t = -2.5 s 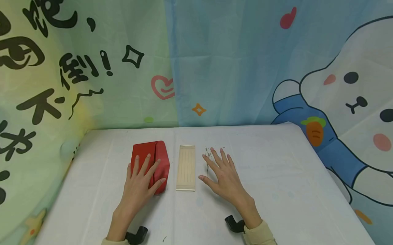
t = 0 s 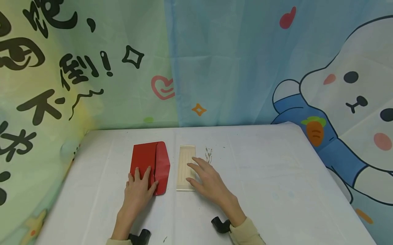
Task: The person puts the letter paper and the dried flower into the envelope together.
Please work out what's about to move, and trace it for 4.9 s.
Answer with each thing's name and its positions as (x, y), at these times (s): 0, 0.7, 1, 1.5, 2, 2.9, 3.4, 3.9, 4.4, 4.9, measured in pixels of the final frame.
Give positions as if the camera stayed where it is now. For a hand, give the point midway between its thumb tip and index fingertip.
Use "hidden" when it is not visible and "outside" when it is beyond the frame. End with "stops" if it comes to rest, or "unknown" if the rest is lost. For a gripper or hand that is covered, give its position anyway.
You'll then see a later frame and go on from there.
right hand: (196, 170) (188, 172) (184, 173) (177, 174) (171, 176) (169, 176) (169, 177) (173, 172) (191, 164) (194, 164)

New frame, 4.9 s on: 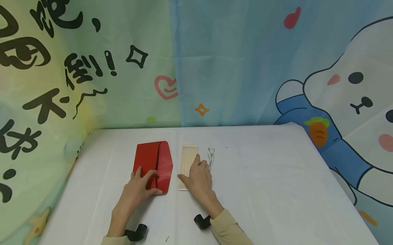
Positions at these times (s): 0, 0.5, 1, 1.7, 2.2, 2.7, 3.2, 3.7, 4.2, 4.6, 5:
folded cream letter paper: (189, 167) (186, 168) (186, 168) (184, 170) (178, 167) (171, 166) (166, 166) (164, 166) (162, 167) stops
right hand: (197, 164) (196, 171) (200, 164) (200, 165) (193, 164) (187, 163) (182, 163) (179, 164) (175, 166) (173, 167) (170, 167)

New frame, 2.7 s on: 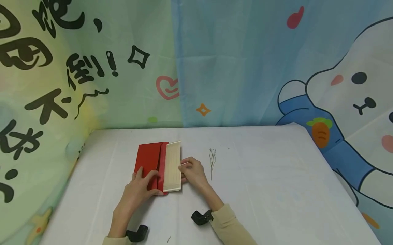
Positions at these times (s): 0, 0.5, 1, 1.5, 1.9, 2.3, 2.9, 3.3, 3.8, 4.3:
folded cream letter paper: (173, 167) (168, 167) (165, 167) (164, 168) (162, 168) (160, 167) (160, 159) hidden hidden hidden
right hand: (188, 163) (183, 164) (180, 164) (177, 166) (174, 167) (171, 167) (168, 167) (167, 167) (173, 167) (192, 161)

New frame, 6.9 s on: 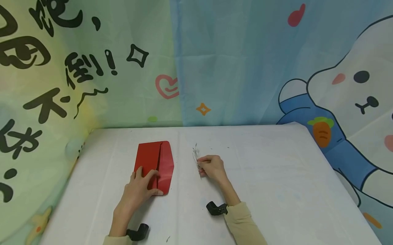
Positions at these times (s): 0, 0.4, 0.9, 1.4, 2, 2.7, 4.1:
dried flower sprig: (198, 160) (187, 161) (176, 162) (165, 161) (159, 161) hidden hidden
right hand: (206, 161) (196, 163) (185, 164) (175, 165) (169, 167) (166, 165) (194, 165)

